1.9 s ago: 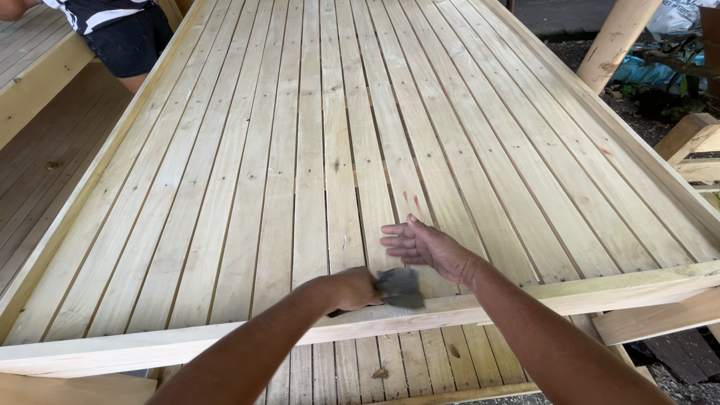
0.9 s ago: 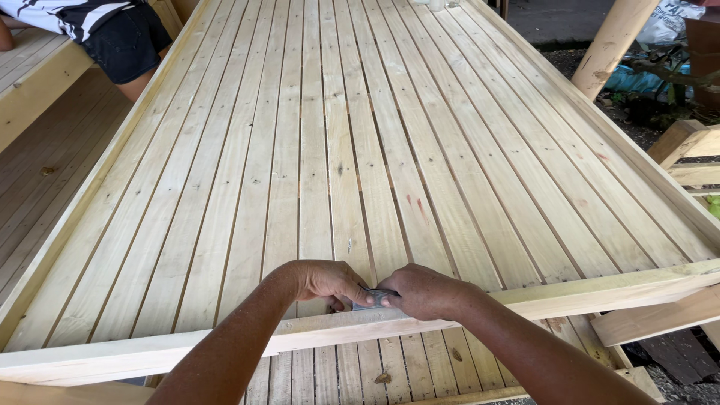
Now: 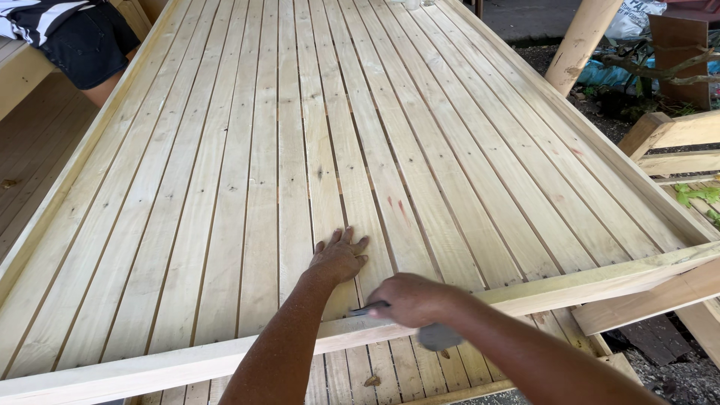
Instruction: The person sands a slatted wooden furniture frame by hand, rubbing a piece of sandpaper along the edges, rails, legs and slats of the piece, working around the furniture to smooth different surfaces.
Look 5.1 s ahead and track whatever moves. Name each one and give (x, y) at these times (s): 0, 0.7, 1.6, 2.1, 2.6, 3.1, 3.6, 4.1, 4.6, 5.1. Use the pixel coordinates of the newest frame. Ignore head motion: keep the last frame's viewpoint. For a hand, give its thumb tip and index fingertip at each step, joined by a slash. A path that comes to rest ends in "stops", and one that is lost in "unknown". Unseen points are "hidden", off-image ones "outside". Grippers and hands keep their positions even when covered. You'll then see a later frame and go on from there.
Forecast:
dark gray sandpaper sheet: (376, 307) (378, 306) (362, 309) (344, 316) (422, 294) (404, 299) (456, 284) (429, 285) (401, 294) (460, 284)
left hand: (369, 256)/(369, 237) (365, 256)/(364, 234) (360, 259)/(372, 236) (356, 254)/(375, 236) (358, 254)/(371, 236) (385, 267)/(373, 233) (380, 279)/(377, 249) (377, 256)/(376, 254) (376, 267)/(377, 266) (377, 263)/(374, 253)
right hand: (368, 314)/(377, 318) (372, 313)/(379, 317) (358, 316)/(380, 324) (341, 322)/(347, 322) (424, 297)/(436, 302) (409, 304)/(417, 309) (463, 289)/(469, 291) (438, 287)/(439, 291) (412, 295)/(419, 301) (467, 287)/(477, 294)

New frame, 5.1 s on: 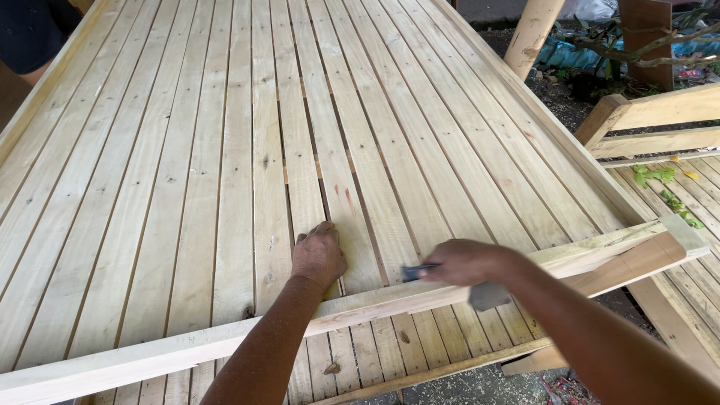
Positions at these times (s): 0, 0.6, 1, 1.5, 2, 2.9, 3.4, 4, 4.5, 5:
dark gray sandpaper sheet: (416, 271) (383, 278) (418, 267) (374, 273) (332, 287) (440, 264) (502, 246) (534, 239) (526, 249) (575, 244)
left hand: (336, 253)/(333, 243) (340, 240)/(337, 236) (331, 264)/(341, 240) (310, 257)/(323, 252) (313, 246)/(319, 246) (366, 234)/(365, 228) (378, 240)/(380, 239) (377, 241)/(380, 239) (401, 243)/(403, 226) (401, 243)/(403, 216)
right hand: (422, 274)/(434, 281) (388, 281)/(397, 287) (423, 272)/(427, 271) (379, 276)/(387, 278) (336, 289)/(345, 292) (440, 269)/(453, 276) (502, 251)/(514, 255) (536, 245)/(542, 246) (537, 252)/(541, 254) (582, 247)/(590, 249)

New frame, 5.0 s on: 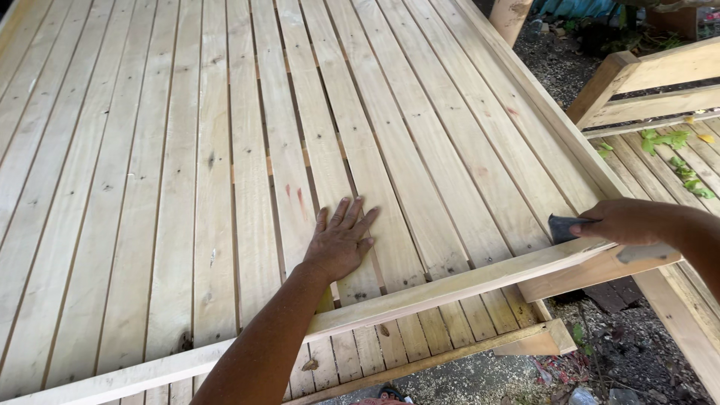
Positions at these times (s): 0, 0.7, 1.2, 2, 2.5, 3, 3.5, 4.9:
dark gray sandpaper sheet: (566, 227) (614, 212) (590, 217) (531, 233) (517, 239) (545, 226) (547, 225) (426, 266)
left hand: (375, 238)/(377, 207) (407, 240)/(392, 199) (403, 235)/(392, 199) (403, 236)/(392, 199) (401, 236)/(390, 200) stops
right hand: (572, 232)/(583, 232) (605, 211)/(618, 211) (580, 220)/(596, 218) (532, 238)/(543, 235) (530, 243)/(541, 240) (562, 229)/(574, 228) (555, 228)/(568, 229) (444, 267)/(455, 265)

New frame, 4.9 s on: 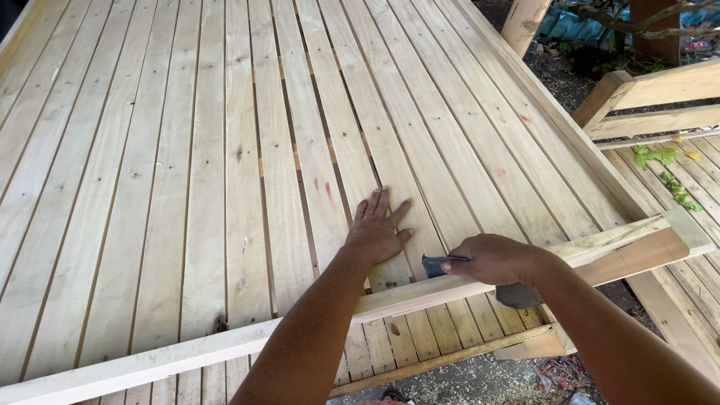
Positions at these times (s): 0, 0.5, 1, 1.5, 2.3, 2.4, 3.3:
dark gray sandpaper sheet: (438, 266) (388, 275) (344, 281) (327, 283) (412, 278) (367, 284) (374, 262)
left hand: (413, 230)/(408, 200) (358, 243)/(361, 218) (282, 256)/(278, 221) (264, 260)/(262, 230) (279, 256)/(276, 227) (278, 256)/(276, 229) (327, 244)/(329, 246)
right hand: (457, 266)/(466, 265) (403, 278)/(417, 285) (357, 287)/(376, 295) (298, 321)/(289, 303) (379, 296)/(371, 272) (341, 303)/(335, 279) (380, 238)/(379, 233)

